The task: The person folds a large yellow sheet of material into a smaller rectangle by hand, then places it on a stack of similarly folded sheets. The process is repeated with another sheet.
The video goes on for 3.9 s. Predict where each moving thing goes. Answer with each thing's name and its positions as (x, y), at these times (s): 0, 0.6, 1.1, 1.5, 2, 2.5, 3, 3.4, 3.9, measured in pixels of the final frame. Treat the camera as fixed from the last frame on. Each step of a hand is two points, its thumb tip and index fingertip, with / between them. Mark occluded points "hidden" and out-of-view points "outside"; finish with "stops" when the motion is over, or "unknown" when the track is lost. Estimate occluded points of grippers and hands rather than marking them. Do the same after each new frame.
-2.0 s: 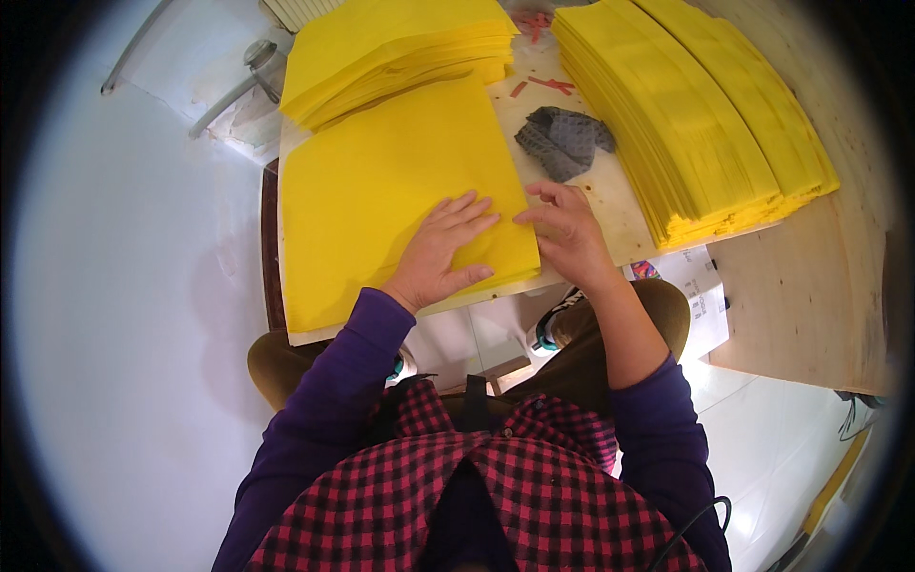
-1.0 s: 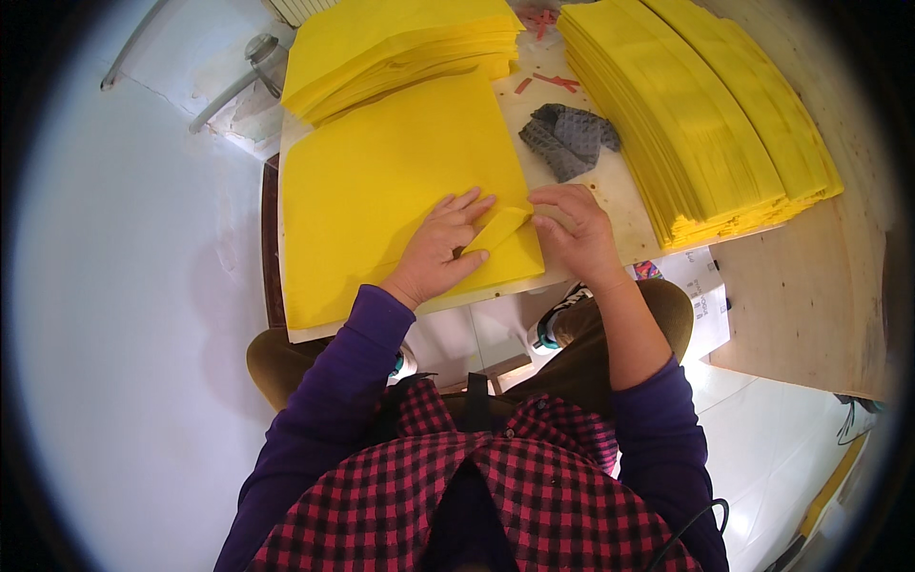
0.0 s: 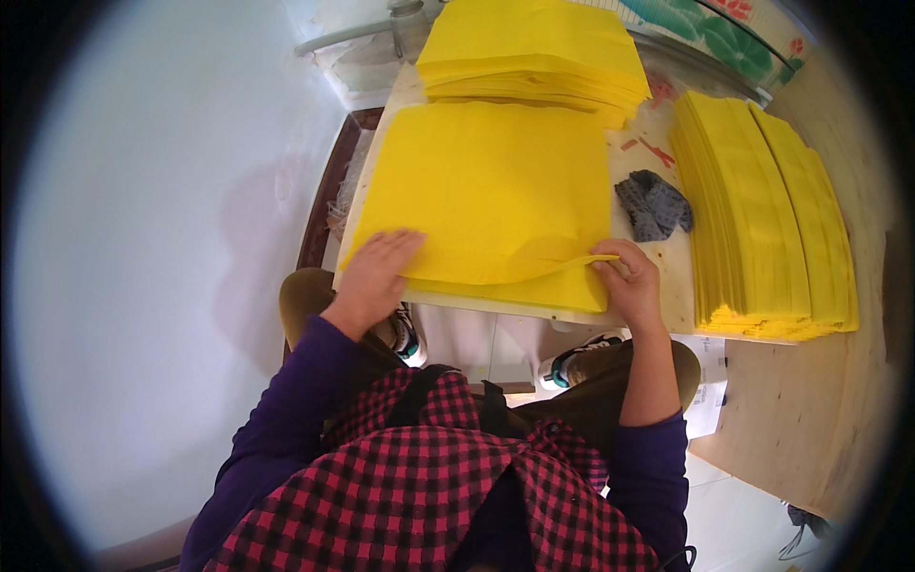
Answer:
large yellow sheet: (489, 189) (477, 189) (479, 183) (471, 182) (471, 182) (473, 182) (477, 180) stops
left hand: (396, 274)/(421, 235) (357, 254)/(365, 242) (355, 239)/(363, 232) (348, 233)/(352, 219) (354, 221)/(362, 213) (362, 205)/(371, 199) (366, 202)/(372, 196) (367, 202)/(370, 196) (370, 203)/(365, 184)
right hand: (600, 266)/(600, 252) (607, 267)/(606, 255) (613, 259)/(613, 249) (618, 256)/(616, 249) (614, 246)/(614, 235) (616, 228)/(616, 221) (611, 228)/(621, 216) (605, 233)/(620, 214) (609, 236)/(621, 211)

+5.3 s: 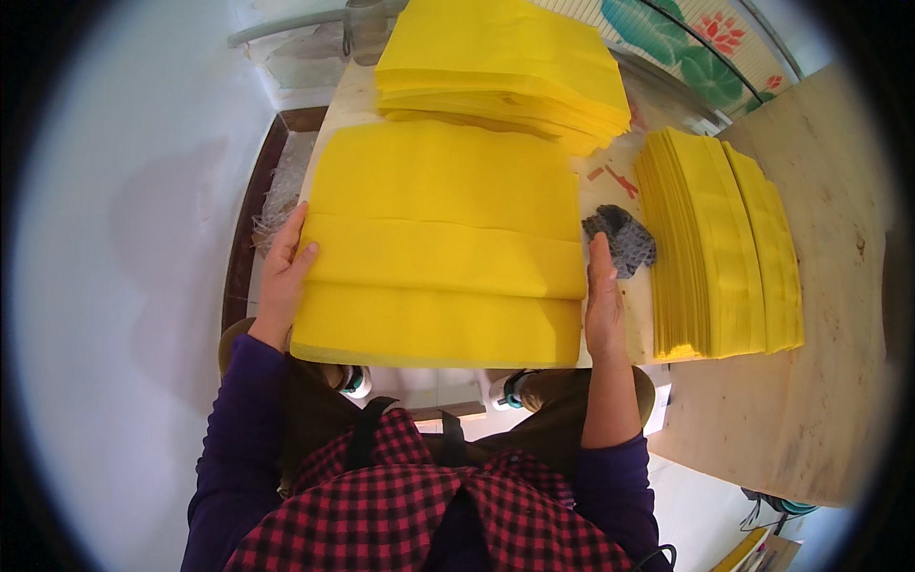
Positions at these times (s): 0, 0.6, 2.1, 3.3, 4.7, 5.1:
left hand: (314, 246)/(306, 205) (313, 243)/(306, 205) (314, 250)/(316, 225) (310, 249)/(305, 219) (312, 251)/(310, 219) (301, 246)/(295, 210)

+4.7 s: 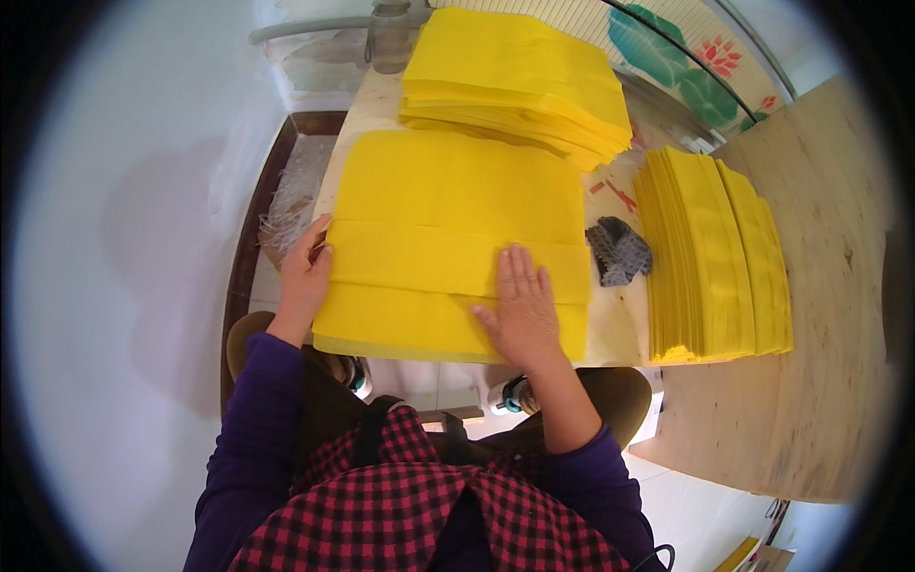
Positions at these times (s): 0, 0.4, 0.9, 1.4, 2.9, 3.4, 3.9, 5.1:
left hand: (328, 248)/(328, 216) (320, 241)/(316, 206) (544, 307)/(524, 257) (417, 281)/(380, 233) (335, 271)/(300, 239) (307, 269)/(341, 276) (308, 249)/(325, 247) (353, 171)/(359, 161)
right hand: (484, 303)/(519, 252) (504, 294)/(545, 249) (518, 288)/(543, 248) unknown

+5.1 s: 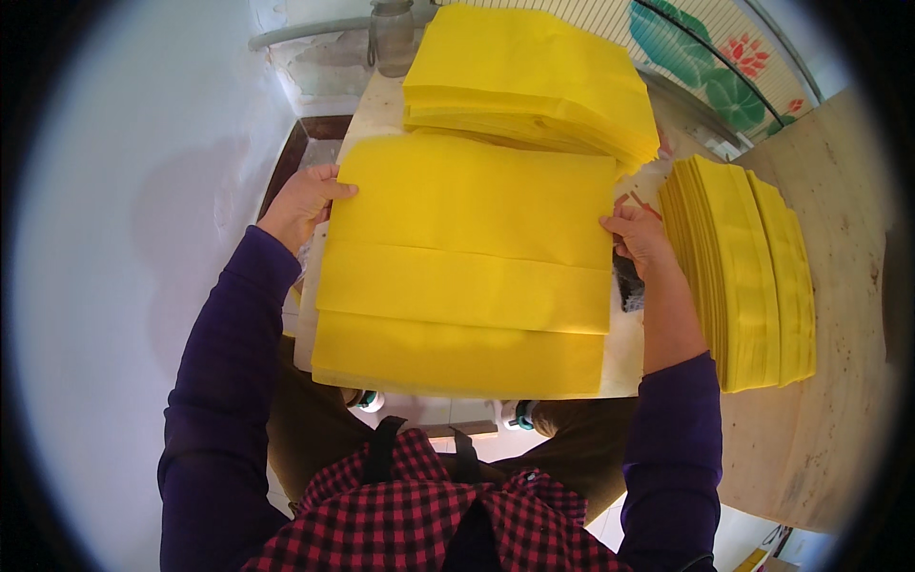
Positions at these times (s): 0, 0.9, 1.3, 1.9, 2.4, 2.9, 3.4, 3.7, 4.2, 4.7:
large yellow sheet: (469, 233) (468, 231) (465, 234) (466, 254) (466, 263) (465, 258) (469, 257) (468, 254) stops
left hand: (356, 186)/(362, 174) (347, 192)/(347, 189) (346, 188)/(352, 177) (342, 219)/(348, 210) (346, 227)/(347, 222) (350, 220)/(353, 216) stops
right hand: (601, 215)/(601, 219) (610, 227)/(611, 224) (605, 232)/(605, 220) (600, 253)/(602, 247) (600, 258)/(599, 256) (614, 254)/(608, 257) (619, 257)/(610, 252) (631, 236)/(621, 229) (494, 234)/(524, 202) unknown

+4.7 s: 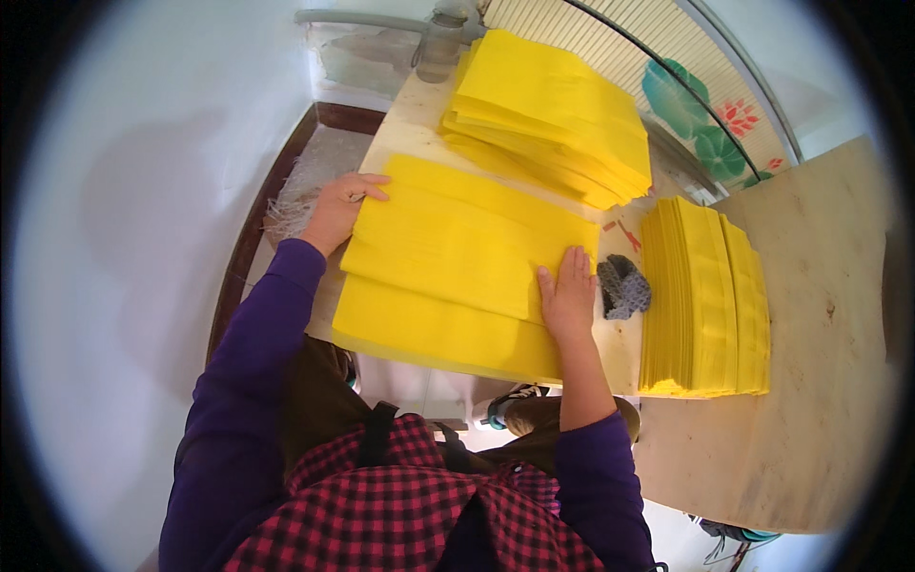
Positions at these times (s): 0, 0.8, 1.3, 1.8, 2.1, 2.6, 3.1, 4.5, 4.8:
left hand: (380, 202)/(383, 197) (380, 204)/(385, 198) (359, 197)/(371, 197) (468, 214)/(472, 182) (479, 237)/(465, 197) (476, 240)/(465, 200) (470, 241)/(463, 202) (435, 215)/(409, 164) (514, 258)/(498, 212)

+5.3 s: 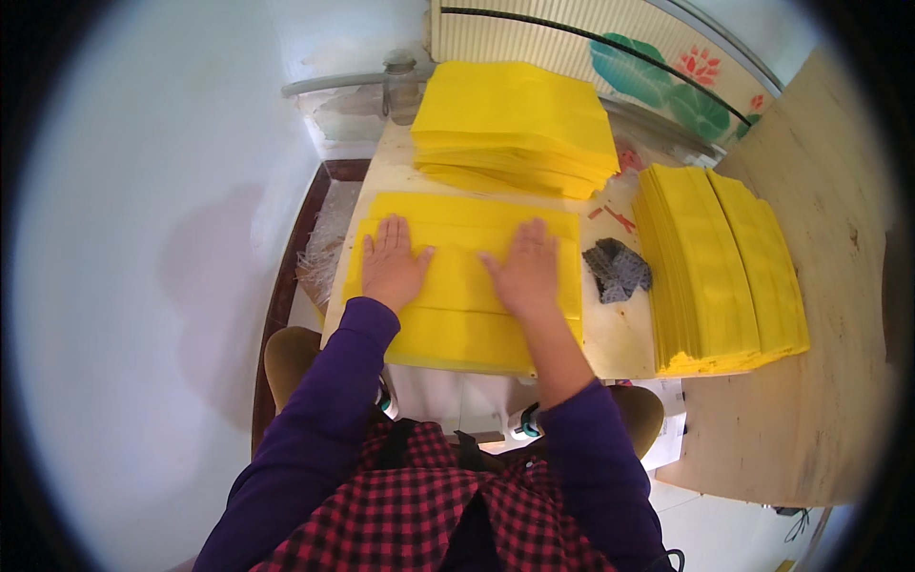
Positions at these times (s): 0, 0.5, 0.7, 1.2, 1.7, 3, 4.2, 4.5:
large yellow sheet: (465, 267) (471, 267) (472, 266) (470, 265) (484, 268) (527, 344) (624, 315) (674, 315)
right hand: (483, 257)/(523, 227) (531, 264)/(564, 240) (546, 251)/(569, 228) (536, 245)/(544, 236) (555, 247)/(563, 234) (617, 417)/(618, 403) (653, 430)/(655, 406) (686, 431)/(691, 412)

